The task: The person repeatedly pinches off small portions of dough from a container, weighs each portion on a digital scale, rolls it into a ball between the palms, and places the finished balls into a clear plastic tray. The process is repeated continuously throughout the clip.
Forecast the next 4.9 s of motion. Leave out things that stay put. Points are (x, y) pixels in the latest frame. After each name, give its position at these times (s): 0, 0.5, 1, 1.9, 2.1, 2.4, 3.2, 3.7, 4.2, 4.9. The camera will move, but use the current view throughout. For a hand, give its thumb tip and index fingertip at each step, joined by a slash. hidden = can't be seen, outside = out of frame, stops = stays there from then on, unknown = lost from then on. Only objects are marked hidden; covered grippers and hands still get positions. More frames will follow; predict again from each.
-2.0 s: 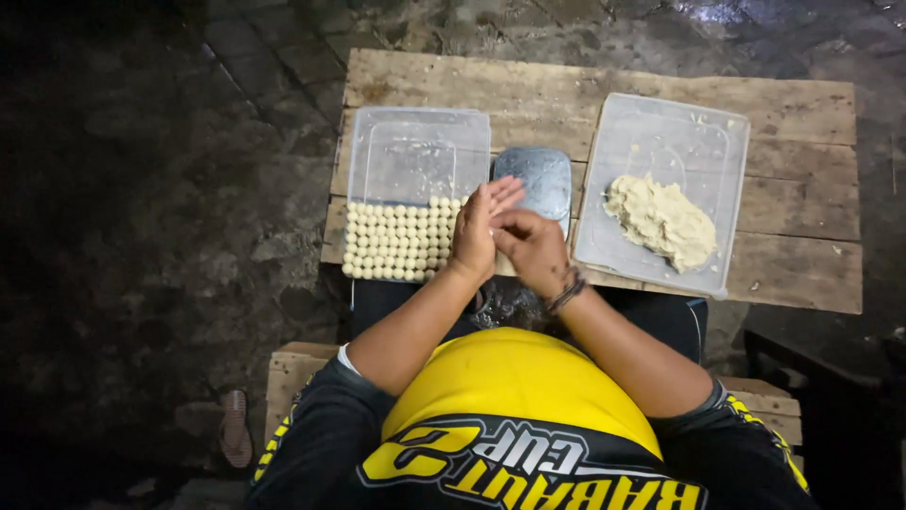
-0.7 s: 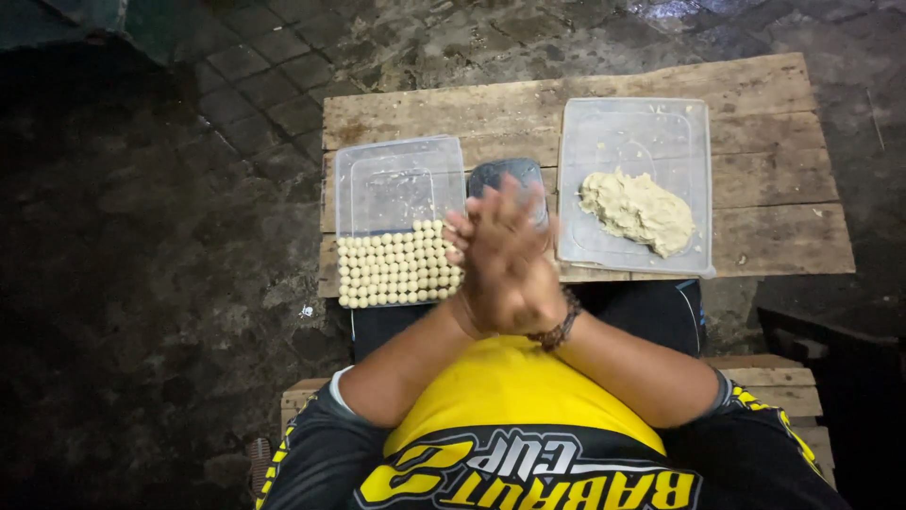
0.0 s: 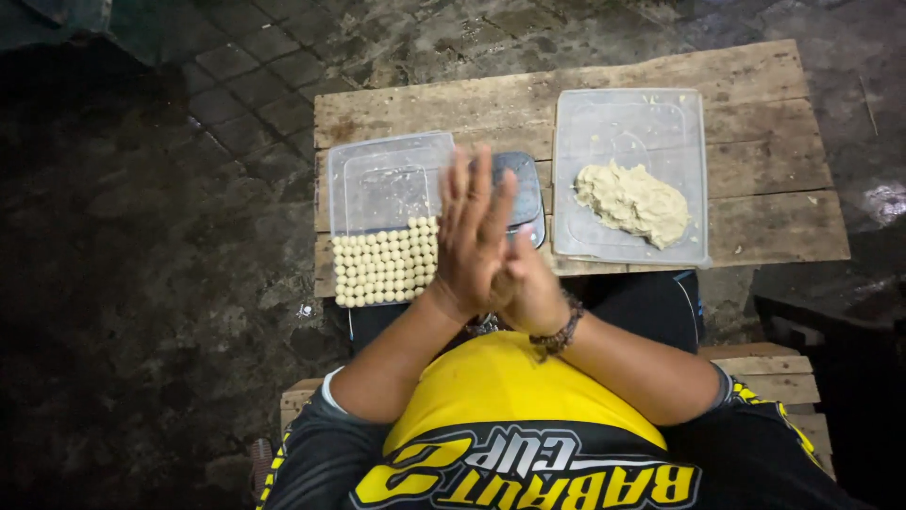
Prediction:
small pale dough ball: hidden hidden hidden hidden hidden hidden (495, 245) (435, 213) (412, 223) hidden
left hand: (531, 270)/(534, 193) (571, 323)/(567, 218) (542, 285)/(535, 188) (545, 263)/(532, 188) (570, 311)/(566, 224) (527, 252)/(505, 175) (484, 235)/(485, 189) (437, 219)/(436, 207) (412, 224)/(411, 222) (420, 233)/(412, 217)
right hand: (541, 218)/(498, 228) (575, 225)/(516, 171) (560, 202)/(483, 182) (547, 220)/(494, 199) (562, 273)/(539, 194) (553, 274)/(544, 202) (498, 218)/(468, 206) (535, 206)/(506, 210) (579, 229)/(558, 232) (668, 243)/(677, 238)

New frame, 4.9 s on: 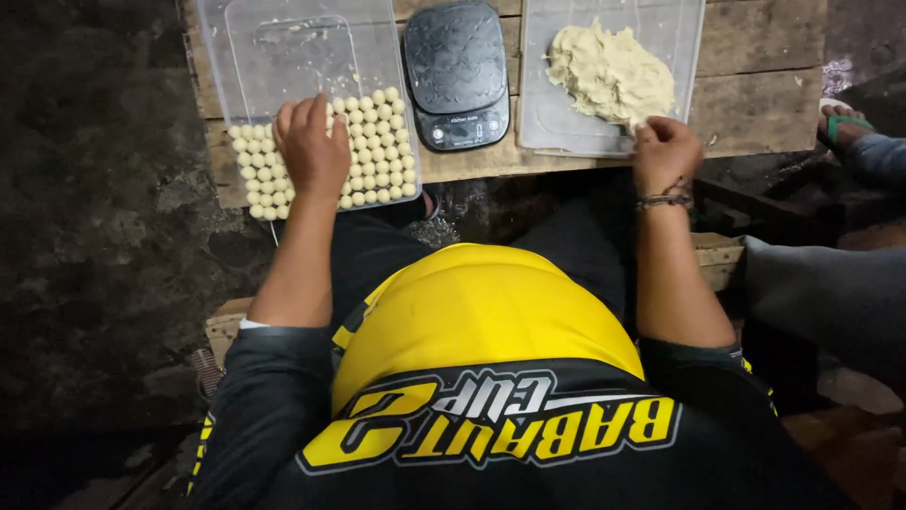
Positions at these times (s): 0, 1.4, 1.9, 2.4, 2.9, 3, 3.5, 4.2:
small pale dough ball: hidden hidden hidden (635, 107) (474, 81) (459, 84) stops
left hand: (342, 120)/(328, 98) (459, 198)/(460, 187) stops
right hand: (632, 126)/(643, 121) (645, 135)/(656, 124) (641, 126)/(647, 127) (628, 108)/(638, 101) (481, 79)/(476, 79) (470, 77)/(466, 79) (526, 82)/(518, 64) (526, 147)/(531, 138)

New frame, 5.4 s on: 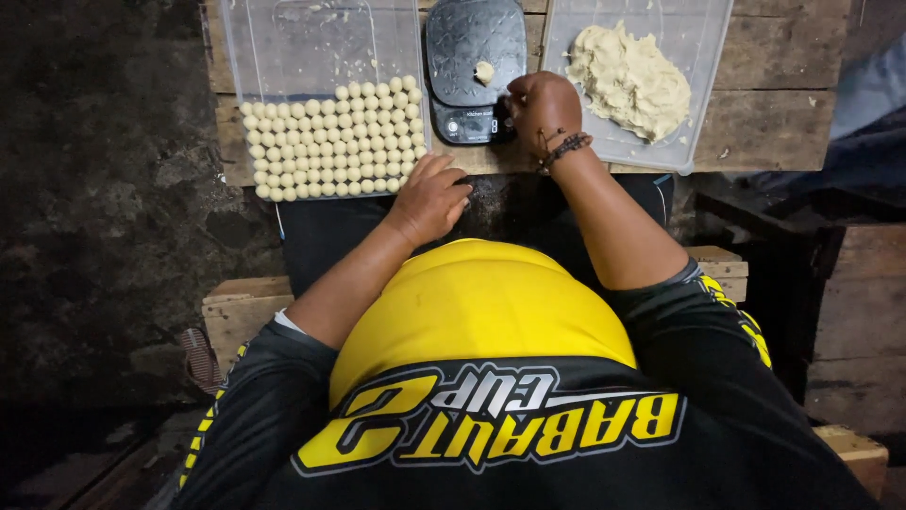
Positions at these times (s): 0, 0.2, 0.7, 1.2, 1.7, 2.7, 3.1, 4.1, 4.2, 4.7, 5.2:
small pale dough ball: (484, 71) (484, 71) (479, 68) (462, 99) (464, 165) (461, 187) (498, 153) hidden hidden hidden hidden
left hand: (463, 200)/(470, 188) (463, 200)/(470, 188) (463, 200)/(469, 189) (444, 160)/(447, 132) (472, 175)/(466, 146) (458, 191)/(462, 178) (500, 157)/(511, 134) (548, 181)/(554, 46) (588, 228)/(610, 106) (586, 200)/(604, 67) (602, 245)/(641, 120)
right hand: (508, 97)/(509, 95) (493, 89)/(495, 87) (480, 78)/(489, 82) (471, 105)/(470, 102) (464, 170)/(464, 162) (640, 91)/(646, 90) (565, 83)/(544, 71) (622, 65)/(518, 17) (598, 94)/(508, 42) (612, 94)/(548, 66) (621, 163)/(553, 54)

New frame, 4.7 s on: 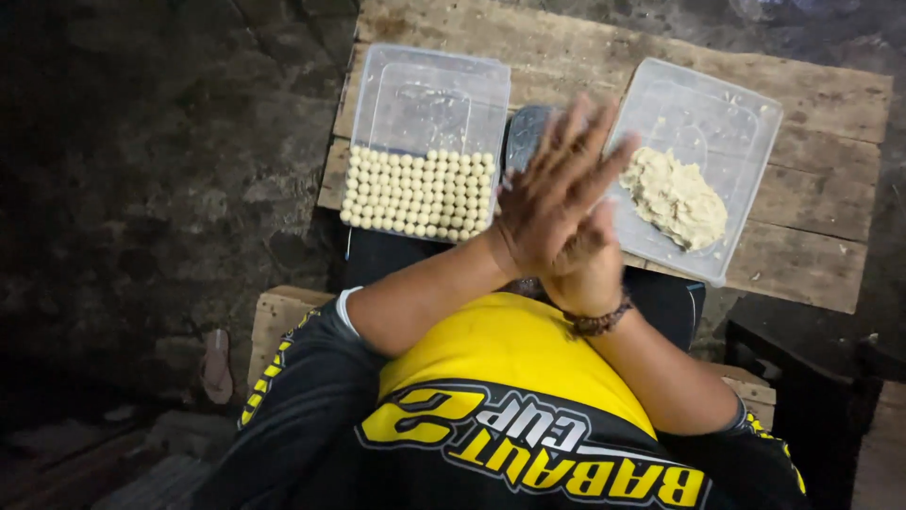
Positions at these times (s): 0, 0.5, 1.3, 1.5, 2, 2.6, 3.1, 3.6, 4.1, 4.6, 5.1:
small pale dough ball: hidden hidden hidden hidden hidden hidden (544, 206) (482, 152) (427, 154) stops
left hand: (627, 260)/(656, 163) (633, 306)/(680, 213) (623, 270)/(647, 174) (618, 256)/(640, 157) (631, 283)/(654, 184) (617, 269)/(636, 176) (553, 176)/(555, 140) (481, 155)/(483, 145) (429, 157)/(426, 156) (427, 164)/(425, 149) (512, 228)/(515, 217)
right hand: (658, 193)/(610, 162) (659, 239)/(618, 151) (653, 201)/(579, 132) (679, 199)/(593, 123) (661, 165)/(567, 118) (634, 161)/(557, 134) (577, 179)/(536, 174) (593, 185)/(558, 186) (672, 230)/(653, 228) (689, 247)/(709, 247) (689, 247)/(702, 252)

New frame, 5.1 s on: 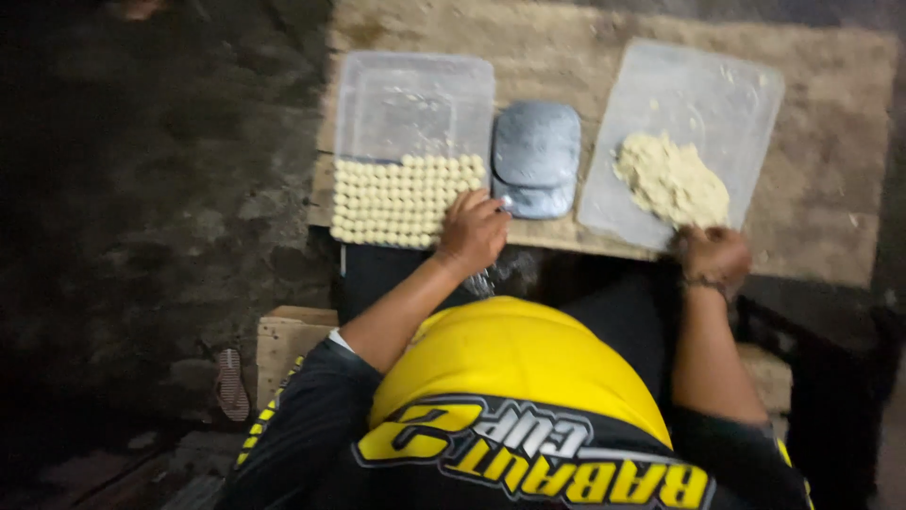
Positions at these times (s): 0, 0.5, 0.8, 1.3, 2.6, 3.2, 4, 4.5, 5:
small pale dough ball: hidden hidden hidden hidden (539, 155) (533, 156) (533, 156) (510, 182) (477, 218)
left hand: (506, 228)/(508, 216) (513, 249)/(513, 241) (514, 249)/(514, 242) (515, 258)/(515, 252) (510, 262)/(511, 257) (516, 263)/(515, 258) (517, 264)/(516, 258) (509, 258)/(509, 250) (450, 152)/(492, 153)
right hand: (691, 227)/(705, 231) (708, 234)/(712, 231) (685, 234)/(689, 231) (702, 225)/(708, 226) (562, 161)/(543, 152) (672, 199)/(681, 194) (638, 181)/(649, 168) (538, 167)/(535, 165) (472, 215)/(469, 207)

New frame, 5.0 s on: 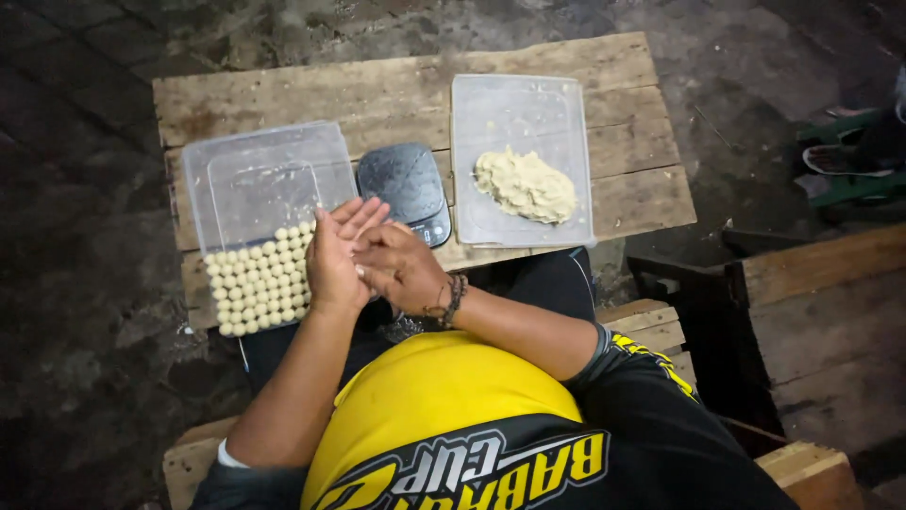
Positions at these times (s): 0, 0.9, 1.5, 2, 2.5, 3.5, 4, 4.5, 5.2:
small pale dough ball: (360, 269) hidden hidden hidden hidden hidden hidden (384, 230) hidden
left hand: (316, 215)/(360, 204) (440, 293)/(423, 196) (438, 291)/(417, 192) (456, 310)/(450, 213) (455, 299)/(439, 202) (466, 301)/(450, 211) (421, 249)/(394, 188) (385, 235)/(383, 230) (281, 233)/(283, 236)
right hand: (354, 268)/(349, 261) (474, 208)/(421, 159) (438, 211)/(364, 191) (424, 200)/(366, 211) (451, 194)/(417, 230) (442, 204)/(392, 184) (397, 238)/(372, 215) (436, 204)/(407, 210) (505, 224)/(493, 225)

